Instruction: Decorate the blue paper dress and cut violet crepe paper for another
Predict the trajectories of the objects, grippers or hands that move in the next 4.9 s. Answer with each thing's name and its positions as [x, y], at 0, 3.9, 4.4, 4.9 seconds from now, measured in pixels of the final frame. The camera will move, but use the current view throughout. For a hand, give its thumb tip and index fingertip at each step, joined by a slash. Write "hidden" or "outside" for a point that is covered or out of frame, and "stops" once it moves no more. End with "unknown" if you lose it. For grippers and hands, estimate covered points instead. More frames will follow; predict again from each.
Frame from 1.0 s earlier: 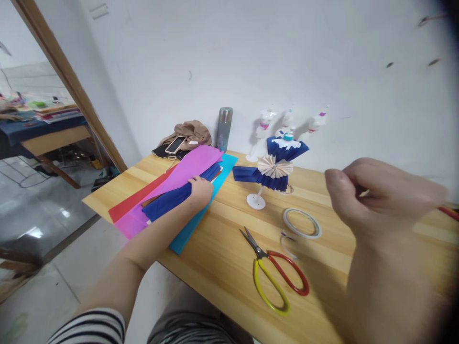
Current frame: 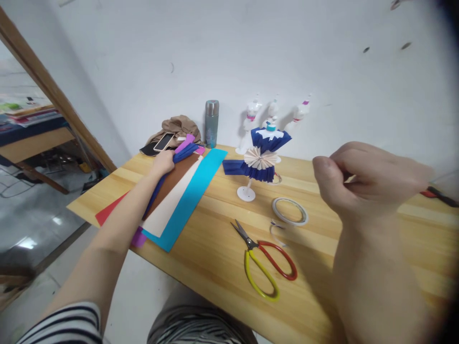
turquoise crepe paper strip: [192, 198] [199, 180] [300, 214] [280, 230]
long dark blue crepe paper sheet: [162, 178] [165, 191] stops
violet crepe paper sheet: [182, 145] [160, 174] stops
left hand: [176, 163]/[178, 156] [196, 161]/[195, 168] [232, 224]/[227, 226] [237, 225]/[234, 230]

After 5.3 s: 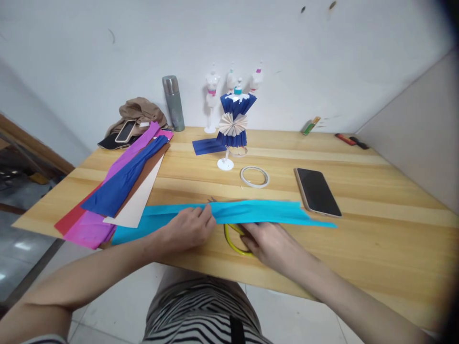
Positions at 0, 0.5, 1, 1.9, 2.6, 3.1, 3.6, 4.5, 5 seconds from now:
turquoise crepe paper strip: [222, 212] [224, 212] [242, 213] [152, 162] [195, 217] [196, 218] [193, 226] [194, 180] [184, 181]
scissors with red and yellow handles: [233, 232] [263, 221] [314, 202] [277, 180] [295, 189] [295, 214] [259, 206] [262, 178] [254, 181]
left hand: [206, 221]/[207, 219] [210, 216]/[214, 213] [229, 219]/[229, 214] [152, 131]/[159, 121] [219, 200]/[216, 220] [192, 195]/[198, 192] [188, 196]/[188, 195] [186, 163]/[189, 164] unknown

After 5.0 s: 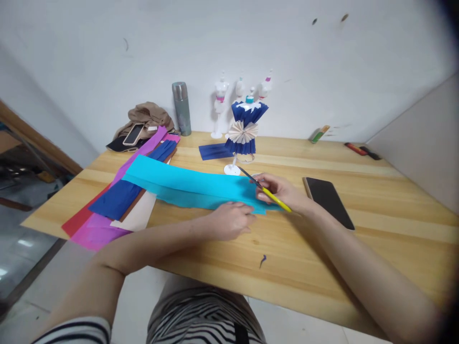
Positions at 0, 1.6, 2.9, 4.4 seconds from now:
scissors with red and yellow handles: [264, 189] [268, 192] [288, 189] [281, 188]
right hand: [254, 198]/[251, 185] [259, 194]/[257, 188] [282, 202]/[273, 188] [274, 197]/[265, 187]

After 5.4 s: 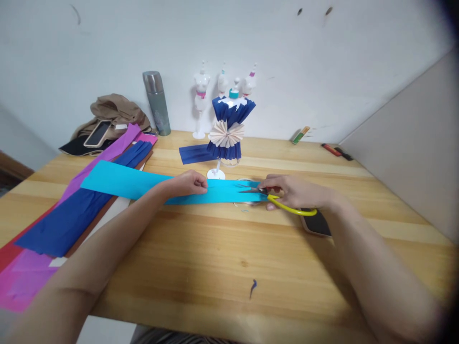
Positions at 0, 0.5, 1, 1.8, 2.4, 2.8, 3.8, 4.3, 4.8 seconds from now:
scissors with red and yellow handles: [270, 196] [275, 184] [256, 182] [251, 169] [251, 179] [254, 179] [263, 179] [277, 183] [273, 183]
mini mannequin in blue paper dress: [227, 134] [227, 134] [217, 132] [201, 130] stops
right hand: [264, 207]/[257, 197] [268, 184]/[264, 186] [253, 184]/[246, 182] [242, 170]/[239, 166] [240, 182]/[234, 176] unknown

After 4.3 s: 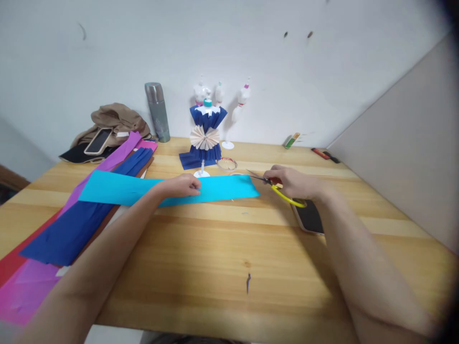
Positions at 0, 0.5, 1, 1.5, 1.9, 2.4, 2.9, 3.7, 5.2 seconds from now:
scissors with red and yellow handles: [275, 186] [271, 187] [270, 193] [266, 194] [271, 192] [269, 194] [265, 194] stops
left hand: [195, 193]/[189, 192] [203, 193]/[199, 197] [203, 192]/[196, 194] [203, 192]/[198, 195] [218, 194]/[212, 195] [230, 191]/[228, 195] stops
right hand: [272, 188]/[263, 187] [261, 196]/[256, 186] [265, 201]/[260, 196] [262, 201]/[259, 199] [269, 201]/[263, 199] [267, 203]/[261, 197] [260, 202]/[254, 195] stops

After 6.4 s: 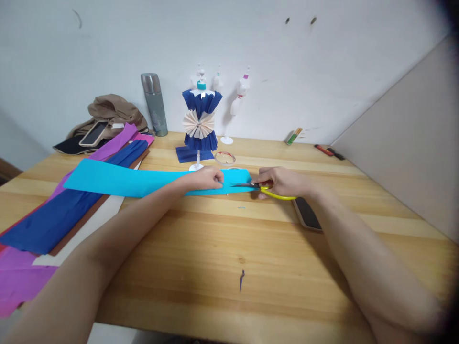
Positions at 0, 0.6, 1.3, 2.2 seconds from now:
left hand: [218, 187]/[219, 188] [218, 186]/[217, 186] [218, 187]/[217, 186] [209, 187]/[207, 186]

